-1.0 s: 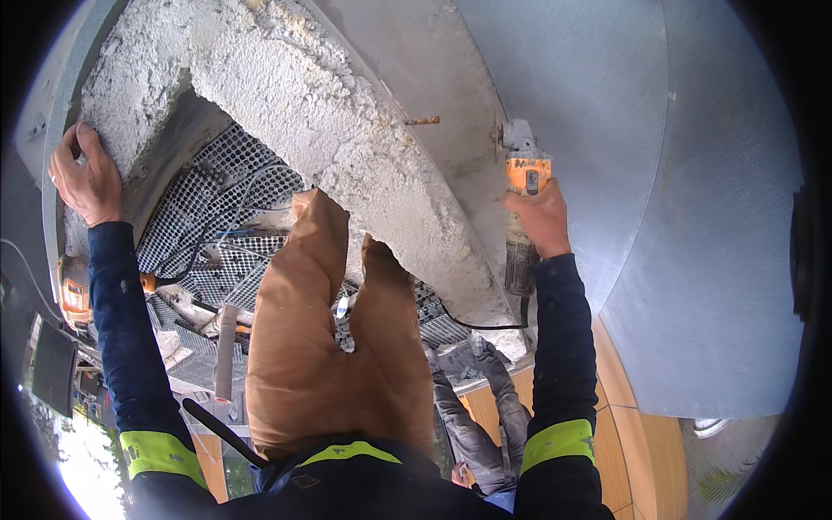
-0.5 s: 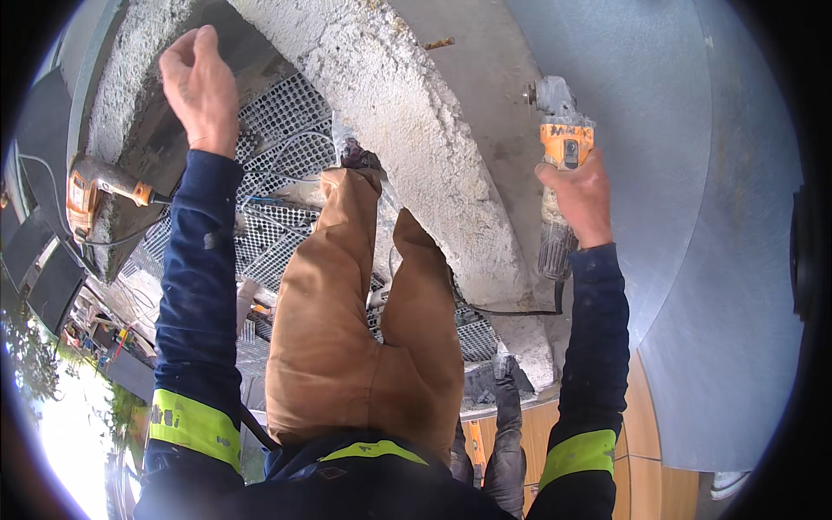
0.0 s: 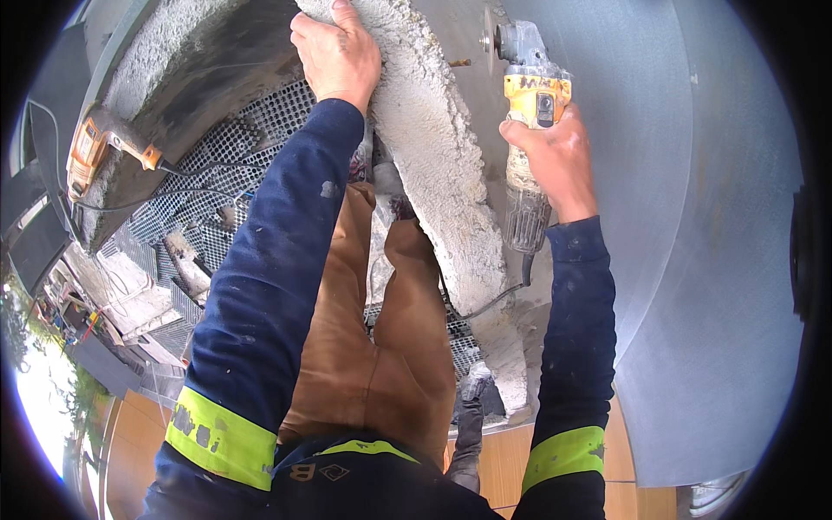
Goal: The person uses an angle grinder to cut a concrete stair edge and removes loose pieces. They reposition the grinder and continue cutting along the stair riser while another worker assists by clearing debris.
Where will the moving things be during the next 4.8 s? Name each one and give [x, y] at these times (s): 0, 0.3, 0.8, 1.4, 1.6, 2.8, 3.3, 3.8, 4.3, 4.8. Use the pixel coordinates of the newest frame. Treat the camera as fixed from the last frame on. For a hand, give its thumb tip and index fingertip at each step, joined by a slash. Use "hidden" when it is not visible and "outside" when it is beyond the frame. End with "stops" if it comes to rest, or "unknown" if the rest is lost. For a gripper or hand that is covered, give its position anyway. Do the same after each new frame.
orange angle grinder: [533, 127] [503, 100] [506, 103] [499, 102] [503, 101] [600, 249] [592, 317] [604, 411] [659, 318] [539, 169]
black grinder power cord: [487, 305] [487, 305] [487, 305] [487, 305] [487, 305] [496, 360] [436, 376] outside [495, 450] [488, 342]
left hand: [339, 6]/[293, 16] [345, 6]/[303, 18] [345, 8]/[308, 20] [341, 6]/[303, 18] [343, 5]/[304, 18] [476, 369]/[479, 341] [382, 351]/[381, 346] outside [442, 458]/[459, 444] [447, 360]/[447, 341]
right hand: [510, 126]/[537, 113] [484, 100]/[513, 86] [485, 99]/[513, 91] [477, 99]/[508, 93] [479, 100]/[508, 91] [629, 234]/[592, 214] [626, 310]/[596, 283] [643, 414]/[629, 383] [659, 322]/[662, 285] [526, 187]/[562, 161]

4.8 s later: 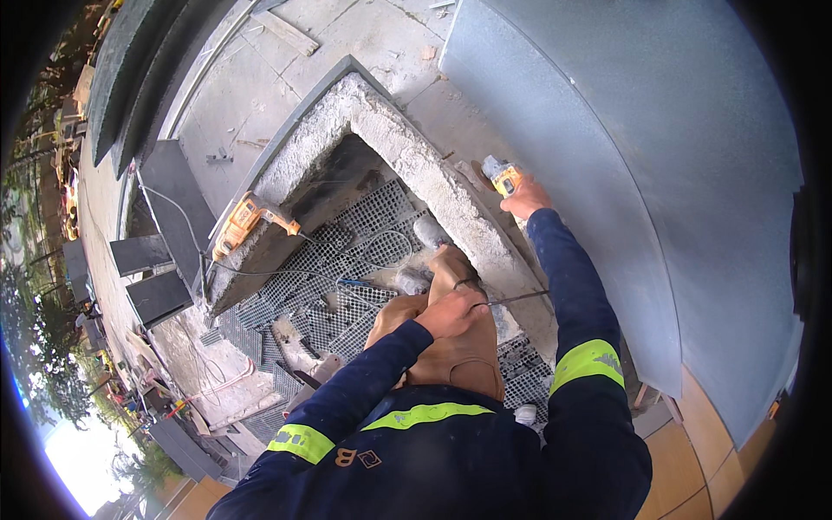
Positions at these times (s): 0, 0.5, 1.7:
orange angle grinder: [512, 192] [487, 171] [490, 157]
black grinder power cord: [510, 299] [486, 276] [494, 249]
left hand: [482, 310]/[482, 302] [447, 278]/[448, 267] [418, 344]/[411, 346]
right hand: [506, 204]/[527, 183] [475, 171]/[487, 164] [473, 162]/[478, 160]

